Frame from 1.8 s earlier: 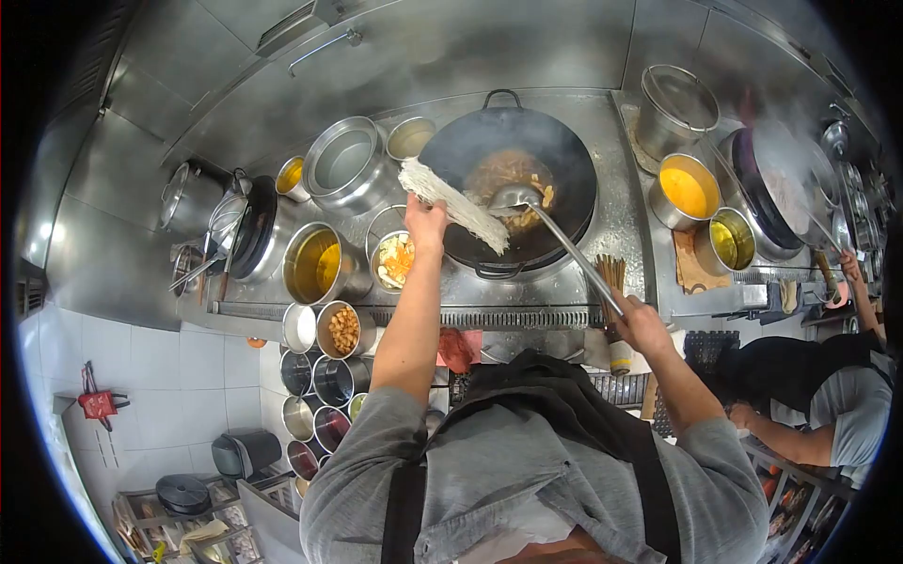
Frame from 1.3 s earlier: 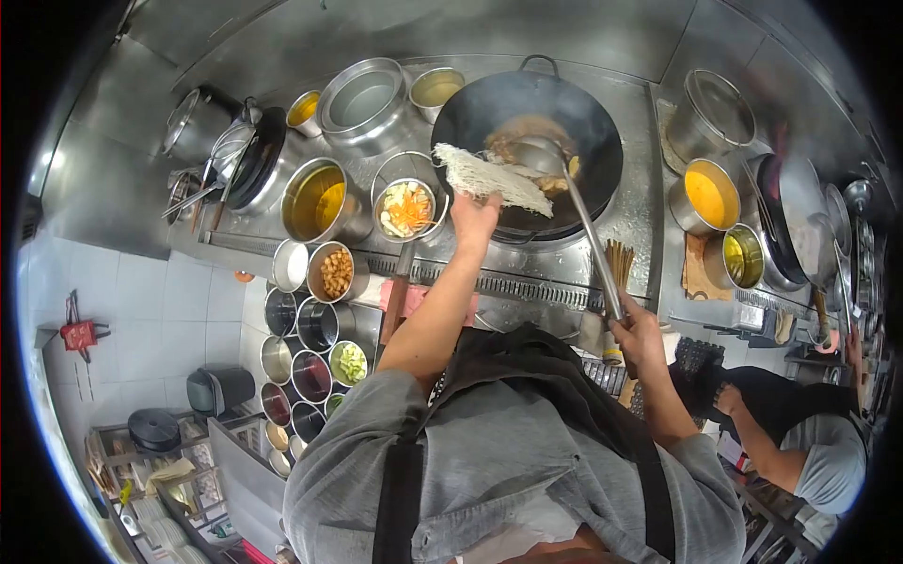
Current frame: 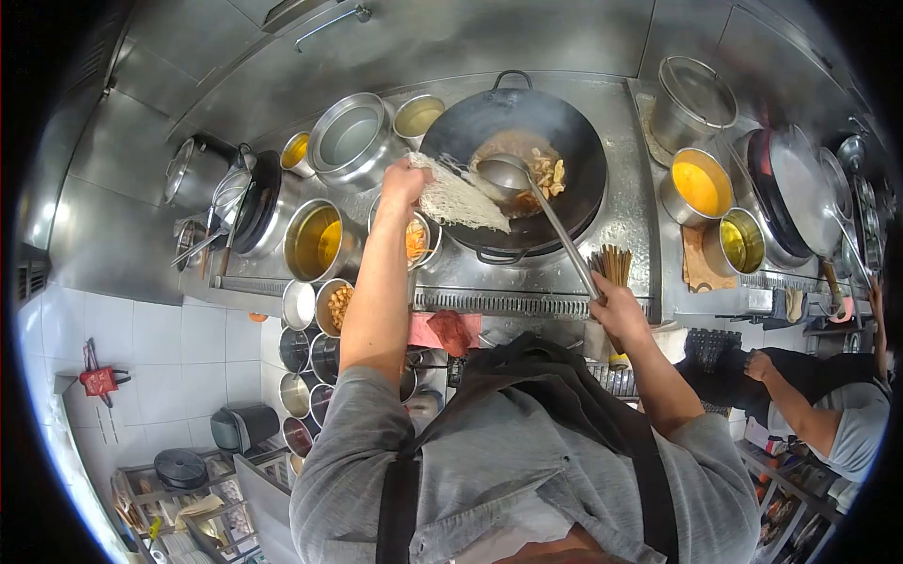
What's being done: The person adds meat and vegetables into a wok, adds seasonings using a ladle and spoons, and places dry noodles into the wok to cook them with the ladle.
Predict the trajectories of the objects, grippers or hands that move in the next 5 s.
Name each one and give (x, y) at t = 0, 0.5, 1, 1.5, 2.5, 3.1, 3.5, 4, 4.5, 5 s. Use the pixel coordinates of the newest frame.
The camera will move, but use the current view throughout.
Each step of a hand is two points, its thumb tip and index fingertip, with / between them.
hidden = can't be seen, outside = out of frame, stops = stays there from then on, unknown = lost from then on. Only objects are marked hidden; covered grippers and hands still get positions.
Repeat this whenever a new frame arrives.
long-handled metal ladle: (553, 221) (538, 220) (592, 182) (540, 200) (547, 219) (557, 238) (584, 200) (558, 206) (551, 211) (550, 232)
block of white noodles: (457, 199) (451, 199) (449, 192) (465, 187) (474, 176) (447, 161) (468, 185) (476, 182) (478, 183) (483, 190)
left hand: (430, 177)/(428, 166) (423, 188)/(420, 175) (427, 192)/(403, 184) (445, 190)/(428, 184) (452, 165)/(437, 155) (425, 155)/(414, 137) (443, 181)/(431, 166) (458, 184)/(444, 178) (457, 180)/(444, 177) (462, 176)/(454, 170)
right hand: (595, 306)/(597, 275) (580, 295)/(578, 267) (610, 257)/(615, 228) (576, 279)/(574, 252) (581, 305)/(585, 272) (606, 339)/(608, 300) (615, 297)/(618, 262) (575, 283)/(579, 255) (585, 305)/(588, 269) (583, 325)/(588, 291)

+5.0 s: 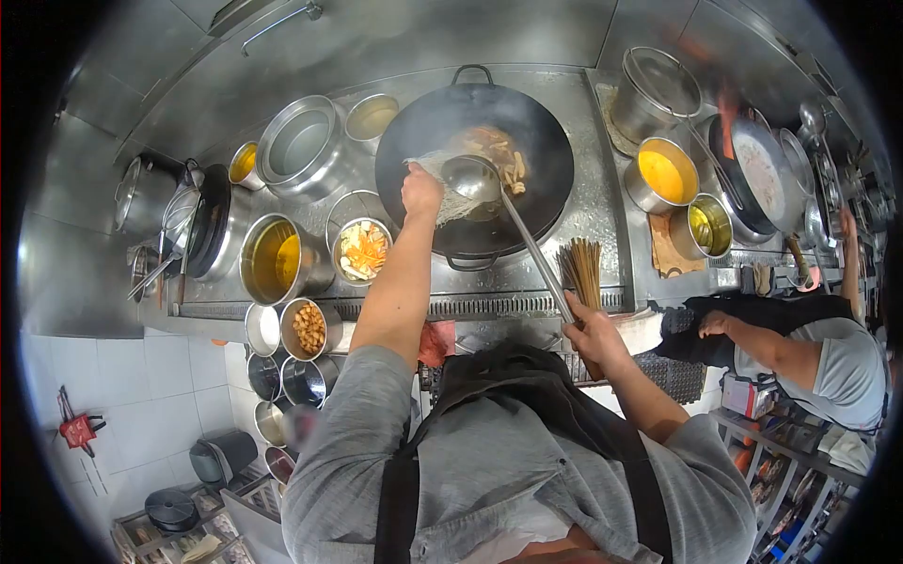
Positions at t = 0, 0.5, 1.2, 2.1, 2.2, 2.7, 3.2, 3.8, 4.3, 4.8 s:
long-handled metal ladle: (525, 234) (543, 219) (527, 197) (552, 213) (566, 200) (534, 210) (534, 227) (526, 240) (520, 235) (510, 223)
block of white noodles: (450, 193) (452, 183) (451, 188) (466, 189) (464, 191) (471, 200) (477, 201) (450, 207) stops
left hand: (426, 180)/(416, 173) (425, 179)/(414, 174) (426, 188)/(410, 182) (437, 191)/(423, 181) (437, 193)/(423, 182) (448, 197)/(438, 187) (450, 196)/(444, 186) (404, 191)/(401, 174) (401, 257)/(394, 240) (403, 277)/(395, 260)
right hand: (567, 326)/(569, 291) (579, 312)/(580, 278) (563, 270)/(559, 237) (586, 302)/(586, 270) (592, 280)/(597, 247) (557, 285)/(558, 255) (577, 323)/(578, 288) (589, 321)/(577, 283) (591, 324)/(578, 281) (572, 293)/(559, 259)

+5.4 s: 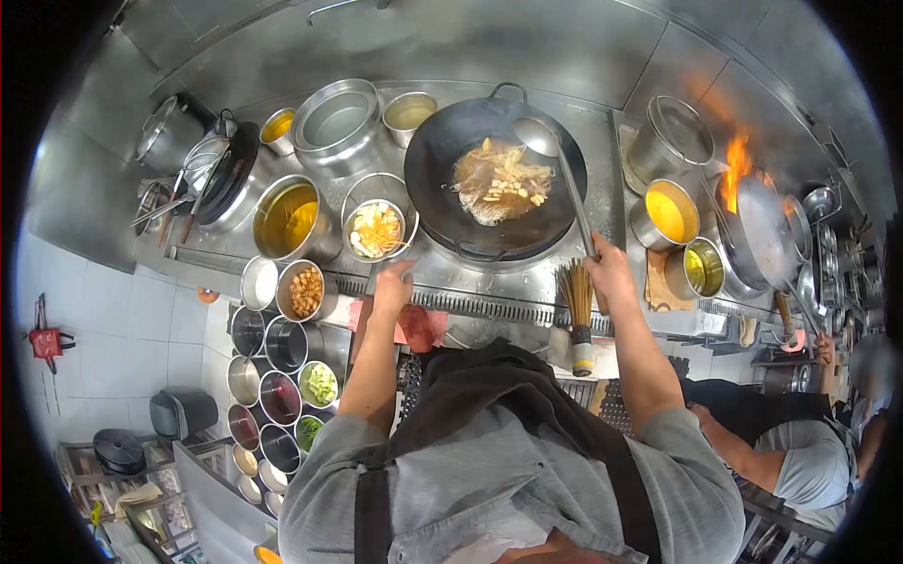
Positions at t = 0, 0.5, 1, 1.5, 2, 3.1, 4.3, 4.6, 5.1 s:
long-handled metal ladle: (574, 195) (542, 232) (542, 275) (536, 224) (524, 205) (530, 249) (531, 273) (545, 266) (521, 281)
left hand: (412, 278)/(415, 263) (398, 300)/(398, 286) (381, 321)/(380, 306) (354, 385)/(351, 370) (359, 407)/(358, 391) (372, 398)/(371, 383) (380, 403)/(380, 388) (390, 401)/(390, 384) (381, 411)/(381, 396)
right hand: (589, 259)/(594, 231) (584, 307)/(583, 275) (586, 365)/(585, 328) (562, 302)/(569, 270) (530, 262)/(543, 236) (569, 326)/(567, 295) (555, 363)/(565, 329) (585, 352)/(586, 318) (544, 361)/(552, 330)

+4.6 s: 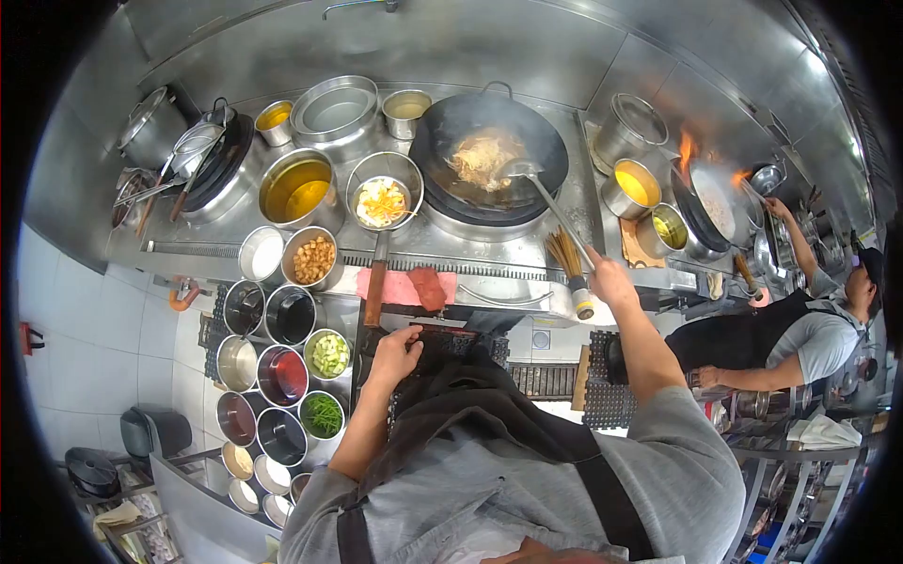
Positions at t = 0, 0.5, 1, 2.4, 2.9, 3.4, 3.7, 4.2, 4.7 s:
long-handled metal ladle: (553, 206) (537, 216) (528, 198) (540, 198) (516, 171) (524, 201) (518, 201) (553, 214) (533, 180)
left hand: (419, 345)/(418, 328) (411, 357)/(410, 342) (423, 346)/(420, 329) (428, 340)/(424, 323) (433, 348)/(430, 330) (430, 350)/(427, 332) (440, 339)/(438, 319) (424, 348)/(421, 330) (429, 342)/(425, 323)
right hand: (595, 274)/(591, 247) (564, 283)/(566, 257) (554, 260)/(555, 236) (570, 263)/(570, 238) (551, 226)/(545, 205) (566, 275)/(563, 248) (549, 266)/(549, 241) (587, 286)/(586, 258) (562, 238)/(558, 213)

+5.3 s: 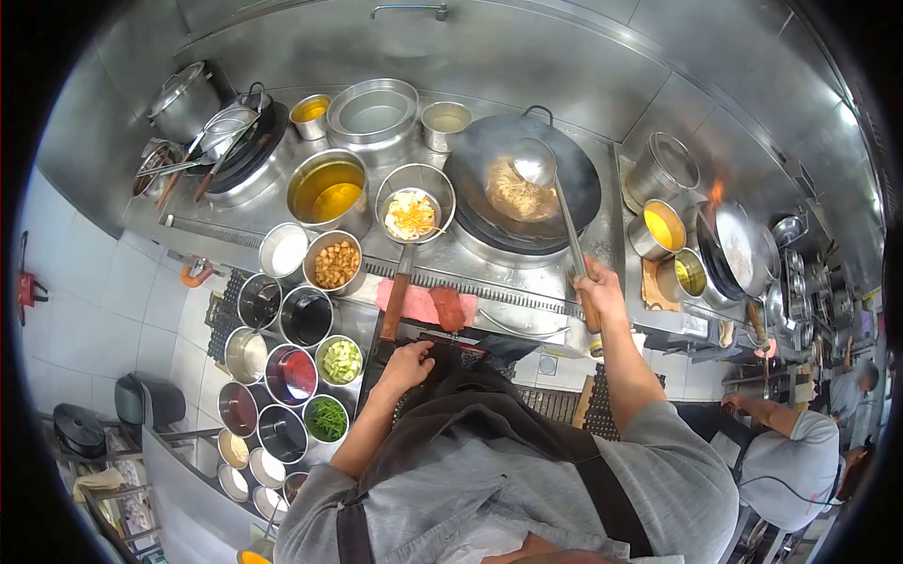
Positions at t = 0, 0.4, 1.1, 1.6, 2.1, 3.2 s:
long-handled metal ladle: (567, 220) (566, 219) (468, 92) (399, 106) (537, 90) (610, 211)
left hand: (432, 362)/(430, 343) (446, 354)/(445, 338) (410, 452)/(411, 457) (399, 414)/(398, 416) (399, 442)/(396, 441) (446, 339)/(443, 333)
right hand: (577, 281)/(580, 257) (583, 288)/(589, 261) (506, 128)/(501, 113) (407, 117)/(408, 120) (538, 106)/(538, 111) (621, 272)/(625, 249)

